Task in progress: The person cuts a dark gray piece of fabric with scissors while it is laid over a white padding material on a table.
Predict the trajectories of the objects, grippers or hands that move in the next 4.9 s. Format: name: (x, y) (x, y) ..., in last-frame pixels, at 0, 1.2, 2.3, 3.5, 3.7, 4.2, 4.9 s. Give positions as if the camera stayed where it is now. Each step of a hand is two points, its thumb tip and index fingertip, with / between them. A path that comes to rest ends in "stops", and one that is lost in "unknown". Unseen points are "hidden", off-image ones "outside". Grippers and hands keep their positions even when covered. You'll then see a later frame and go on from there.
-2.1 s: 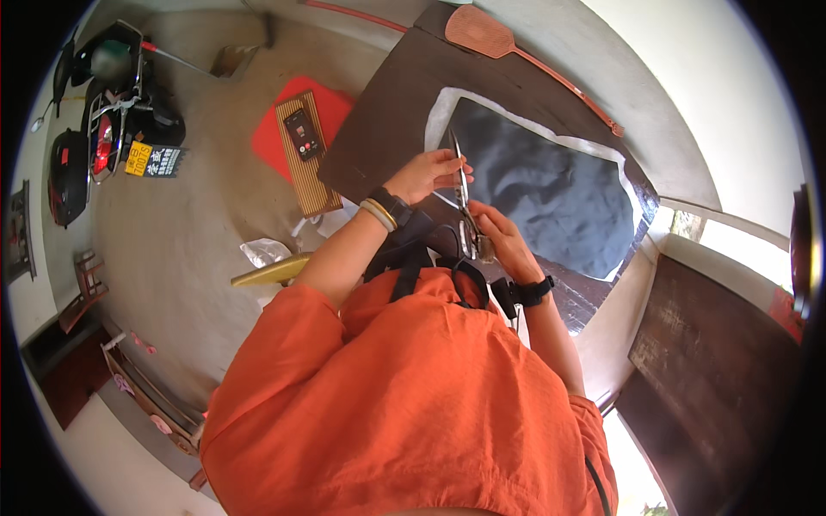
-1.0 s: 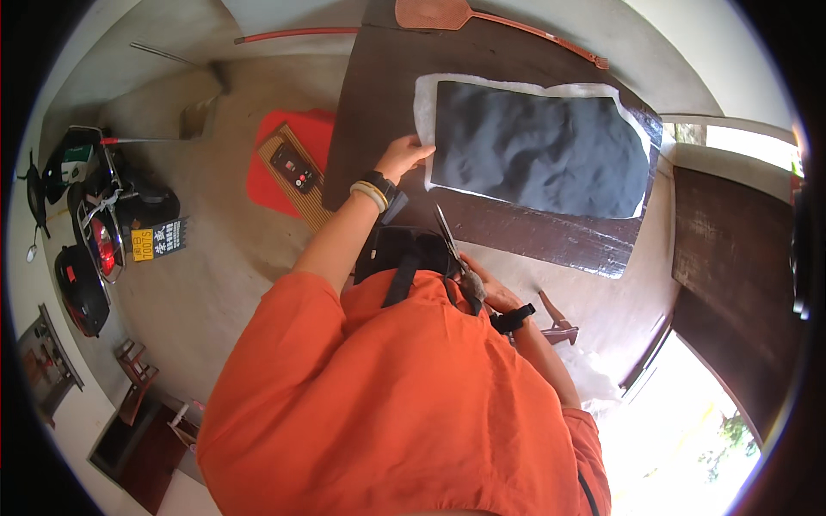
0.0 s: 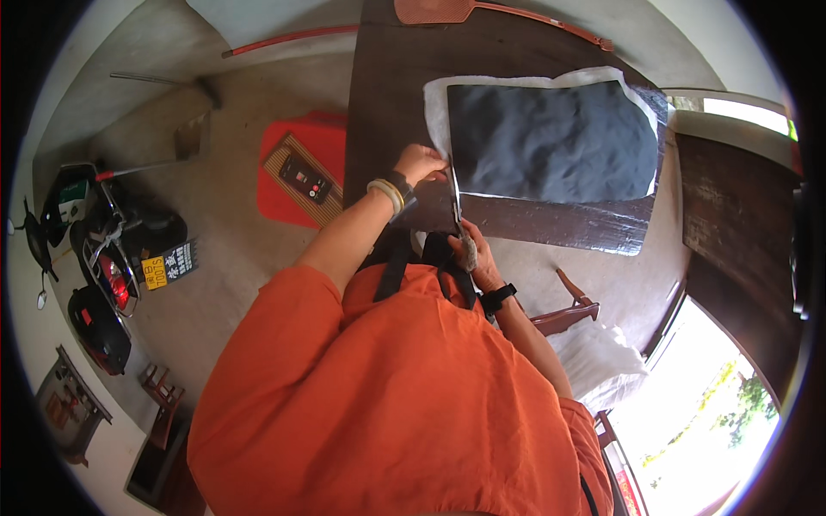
large metal scissors: (458, 217) (456, 212) (456, 188) (447, 150) (443, 148) (443, 141) (449, 170)
short white padding strip: hidden hidden hidden (430, 140) (429, 136) (426, 145) (383, 134)
left hand: (447, 158)/(445, 163) (442, 159)/(442, 161) (438, 139)/(438, 147) (435, 148)/(433, 154) (430, 147)/(430, 152) (430, 154)/(428, 159) (382, 142)/(387, 148)
right hand: (449, 240)/(457, 217) (451, 238)/(459, 214) (453, 213)/(455, 192) (438, 173)/(446, 156) (436, 176)/(437, 157) (435, 152)/(443, 139) (454, 187)/(447, 170)

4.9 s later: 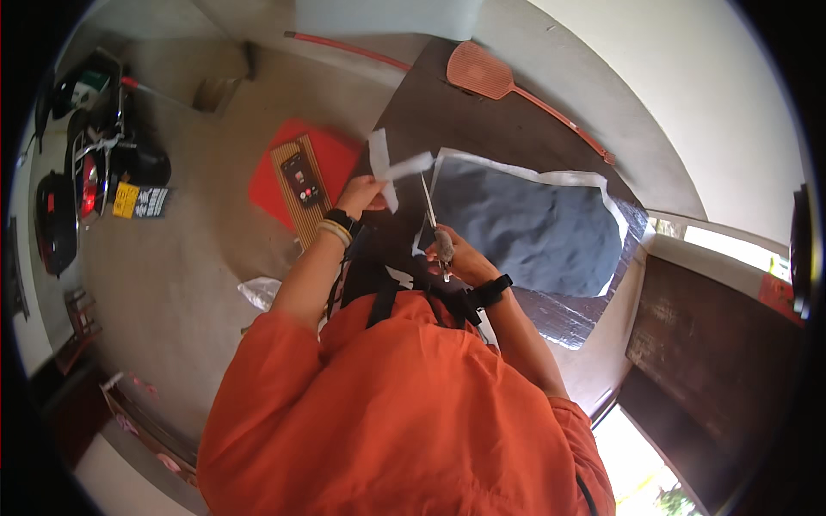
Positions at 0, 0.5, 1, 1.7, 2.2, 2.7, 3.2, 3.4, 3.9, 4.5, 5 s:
large metal scissors: (434, 223) (447, 206) (455, 225) (528, 252) (558, 275) (563, 295) (518, 337) (498, 332) (503, 316) (510, 313) (515, 310)
dark gray fabric on white padding: (523, 224) (523, 224) (523, 224) (503, 211) (482, 207) (472, 201) (484, 204) (496, 212) stops
short white padding strip: (388, 172) (380, 189) (266, 323) hidden hidden hidden hidden hidden hidden hidden hidden
left hand: (385, 177)/(386, 184) (380, 194)/(382, 199) (287, 262)/(299, 260) (399, 181)/(391, 174) (440, 197)/(447, 171) (454, 217)/(460, 188) (527, 283)/(549, 273) (533, 286)/(555, 273) (530, 283)/(553, 267) (523, 281)/(557, 259) unknown
right hand: (433, 239)/(432, 223) (441, 224)/(439, 206) (454, 244)/(454, 226) (522, 265)/(523, 251) (550, 283)/(551, 272) (557, 301)/(561, 289) (501, 349)/(513, 339) (472, 347)/(481, 338) (495, 315)/(499, 312) (507, 310)/(510, 306) (509, 307)/(512, 305)

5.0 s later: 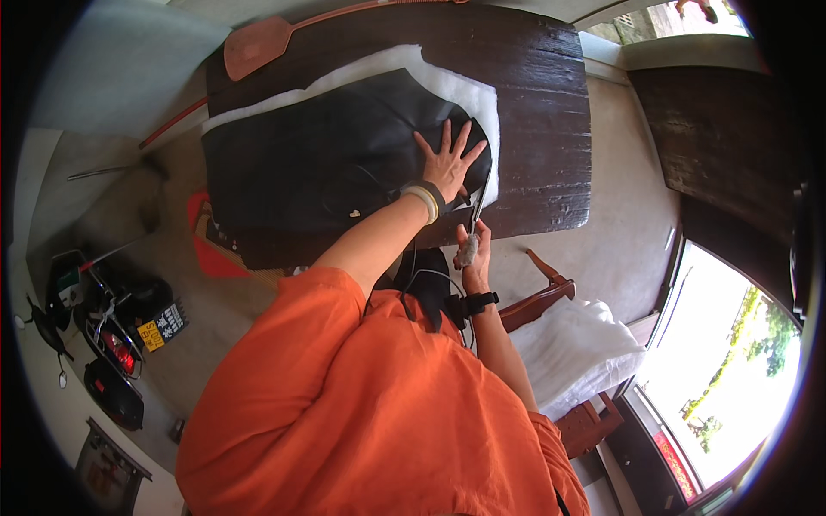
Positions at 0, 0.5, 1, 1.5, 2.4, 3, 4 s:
large metal scissors: (474, 222) (488, 210) (501, 214) (504, 185) (515, 154) (513, 138) (491, 123)
right hand: (460, 225)/(471, 217) (476, 216)/(488, 203) (491, 225)/(500, 206) (494, 206)/(501, 185) (518, 177)/(514, 152) (521, 163)/(508, 135) (495, 144)/(492, 121)

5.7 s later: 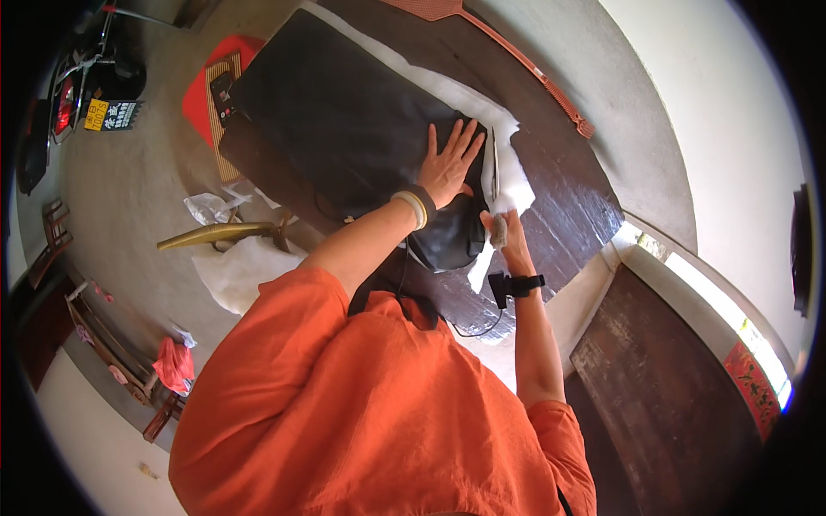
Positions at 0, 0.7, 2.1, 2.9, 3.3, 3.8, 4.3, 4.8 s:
large metal scissors: (497, 191) (497, 146) (539, 253) stops
dark gray fabric on white padding: (368, 129) (362, 123) (381, 140) (381, 140) (381, 140) (381, 140) (389, 125) (381, 132)
long white padding strip: hidden (495, 191) (516, 190) (596, 308) (321, 289) (280, 240) hidden hidden
left hand: (470, 188)/(482, 132) (469, 187)/(484, 134) (455, 221)/(462, 188) (466, 264)/(452, 206) (325, 284)/(329, 271) (276, 241)/(253, 226) (296, 157)/(284, 146) (280, 69)/(264, 53)
right hand: (480, 209)/(491, 200) (482, 165)/(492, 159) (518, 212)/(515, 182) (589, 302)/(598, 287) (339, 312)/(326, 290) (459, 241)/(466, 225) (479, 215)/(491, 211) (490, 230)/(509, 226)

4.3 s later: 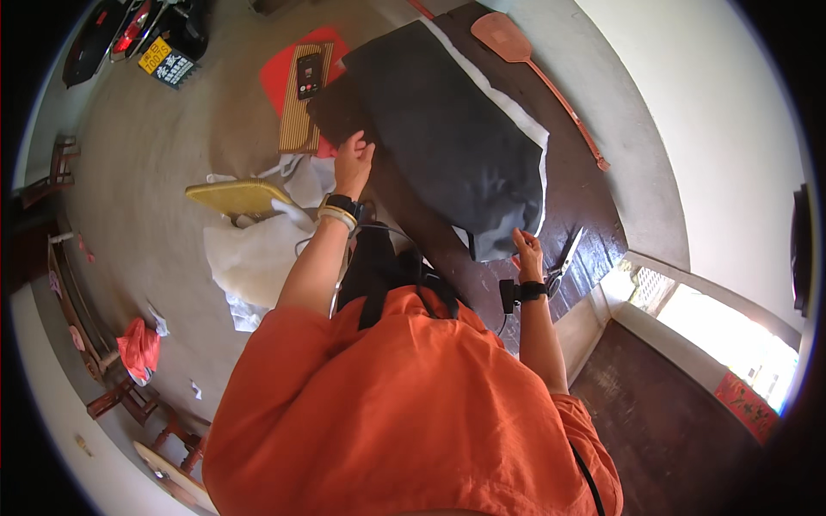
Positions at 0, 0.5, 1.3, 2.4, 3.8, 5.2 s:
dark gray fabric on white padding: (458, 135) (450, 139) (441, 145) (471, 169) (480, 172) (484, 174)
left hand: (371, 142)/(361, 129) (377, 65)/(367, 48) (372, 63)/(364, 52) (458, 66)/(450, 52) (459, 98)/(458, 78) (523, 91)/(524, 78)
right hand: (516, 228)/(521, 231) (519, 247)/(533, 248) (520, 254)/(528, 256) (478, 288)/(475, 293) (485, 293)/(502, 294) (482, 290)/(483, 293)

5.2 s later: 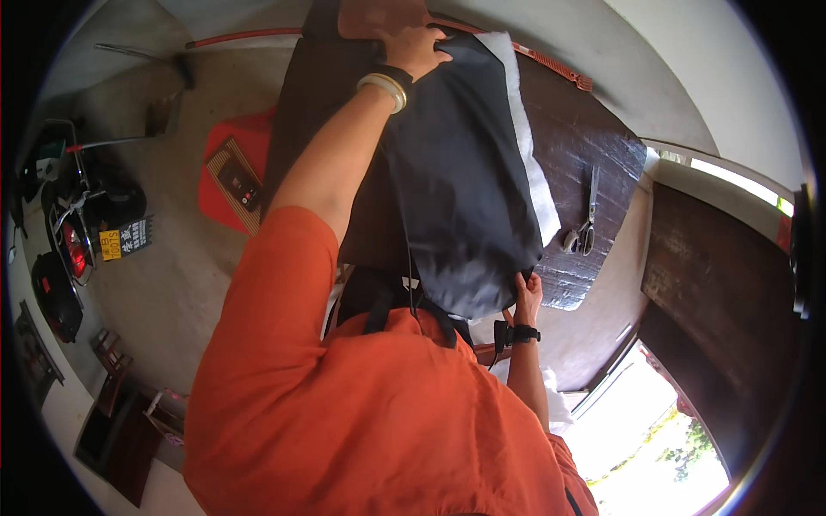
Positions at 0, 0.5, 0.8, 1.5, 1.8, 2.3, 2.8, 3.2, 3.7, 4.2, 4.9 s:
left hand: (450, 53)/(442, 35) (447, 46)/(454, 33) (449, 43)/(459, 16) (474, 203)/(497, 167) (493, 231)/(514, 198) (464, 285)/(477, 260) (463, 368)/(473, 361) (490, 370)/(501, 361) (514, 218)/(535, 189) (513, 228)/(533, 210) (532, 223)/(540, 214)
right hand: (521, 270)/(523, 269) (522, 271)/(523, 269) (519, 273)/(522, 272) (535, 291)/(538, 290) (537, 263)/(533, 259) (472, 310)/(463, 314) (566, 268)/(560, 264) (669, 236)/(670, 229) (537, 210)/(528, 200) (572, 230)/(574, 222) (570, 232)/(577, 230)

